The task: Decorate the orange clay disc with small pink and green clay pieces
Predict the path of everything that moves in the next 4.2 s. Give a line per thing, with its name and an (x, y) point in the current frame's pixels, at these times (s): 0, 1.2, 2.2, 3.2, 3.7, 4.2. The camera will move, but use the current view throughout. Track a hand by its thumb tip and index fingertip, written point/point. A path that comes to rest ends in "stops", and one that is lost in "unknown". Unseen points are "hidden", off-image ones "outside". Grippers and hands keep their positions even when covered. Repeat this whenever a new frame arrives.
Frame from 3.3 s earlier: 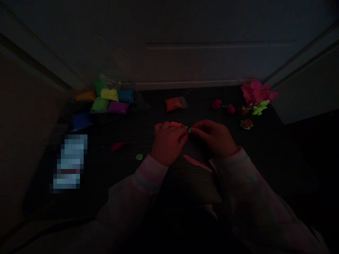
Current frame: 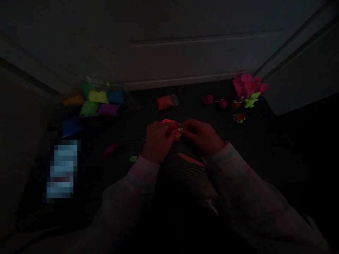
orange clay disc: (172, 126) (172, 126) (167, 131) (170, 131) (187, 124) (218, 88)
left hand: (177, 131)/(176, 127) (178, 132)/(178, 131) (163, 143)/(158, 120) (163, 139)/(163, 122) (182, 133)/(179, 119) (207, 97)/(203, 87)
right hand: (181, 133)/(180, 130) (182, 133)/(179, 130) (179, 133)/(176, 131) (246, 160)/(239, 154) (227, 163)/(224, 163) (225, 162)/(222, 162)

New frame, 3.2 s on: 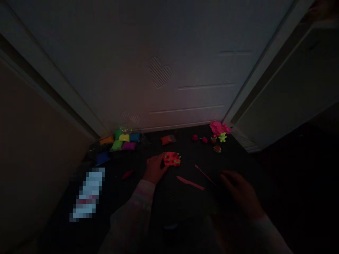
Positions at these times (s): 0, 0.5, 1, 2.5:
orange clay disc: (172, 159) (183, 154) (198, 132) (201, 133)
left hand: (167, 166)/(167, 153) (180, 161)/(178, 150) (193, 137)/(190, 131) (128, 179)/(127, 171)
right hand: (222, 176)/(219, 173) (215, 183)/(214, 185) (214, 183)/(213, 184) (211, 185)/(212, 184)

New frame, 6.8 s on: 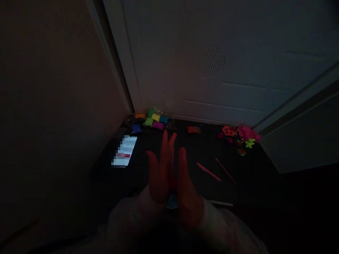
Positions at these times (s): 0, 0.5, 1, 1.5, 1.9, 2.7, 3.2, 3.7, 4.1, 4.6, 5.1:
dark pink clay lump: (173, 182) (183, 183) (178, 176) (176, 173) (174, 173) (175, 174) (176, 175) (227, 149) stops
small green clay lump: hidden (167, 156) (167, 156) (167, 156) (167, 156) (167, 156) (167, 156) (167, 156) (167, 156) (168, 157) (174, 160)
left hand: (149, 150)/(169, 135) (153, 156)/(173, 137) (160, 149)/(183, 141) (160, 145)/(181, 136) (164, 146)/(183, 139) (165, 151)/(185, 143) (160, 148)/(178, 140) (143, 147)/(161, 140) (139, 148)/(154, 142) (172, 158)/(170, 155) (175, 161)/(175, 158)

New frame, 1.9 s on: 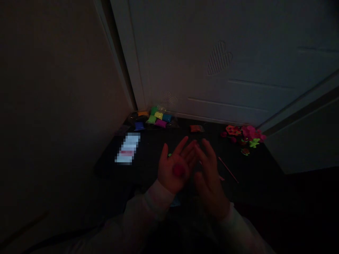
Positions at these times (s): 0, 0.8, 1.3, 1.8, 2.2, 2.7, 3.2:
dark pink clay lump: (178, 171) (179, 172) (179, 173) (231, 149) stops
small green clay lump: (170, 155) (170, 155) (170, 155) (170, 155) (170, 155) (171, 155) (177, 158)
left hand: (168, 144)/(187, 137) (169, 149)/(189, 141) (164, 146)/(182, 138) (146, 144)/(165, 138) (143, 145)/(158, 139) (174, 156)/(172, 153) (178, 159)/(178, 156)
right hand: (191, 172)/(193, 146) (197, 156)/(194, 136) (178, 185)/(181, 166) (226, 152)/(233, 148) (229, 149)/(234, 148) (253, 157)/(255, 154) (234, 165)/(234, 158)

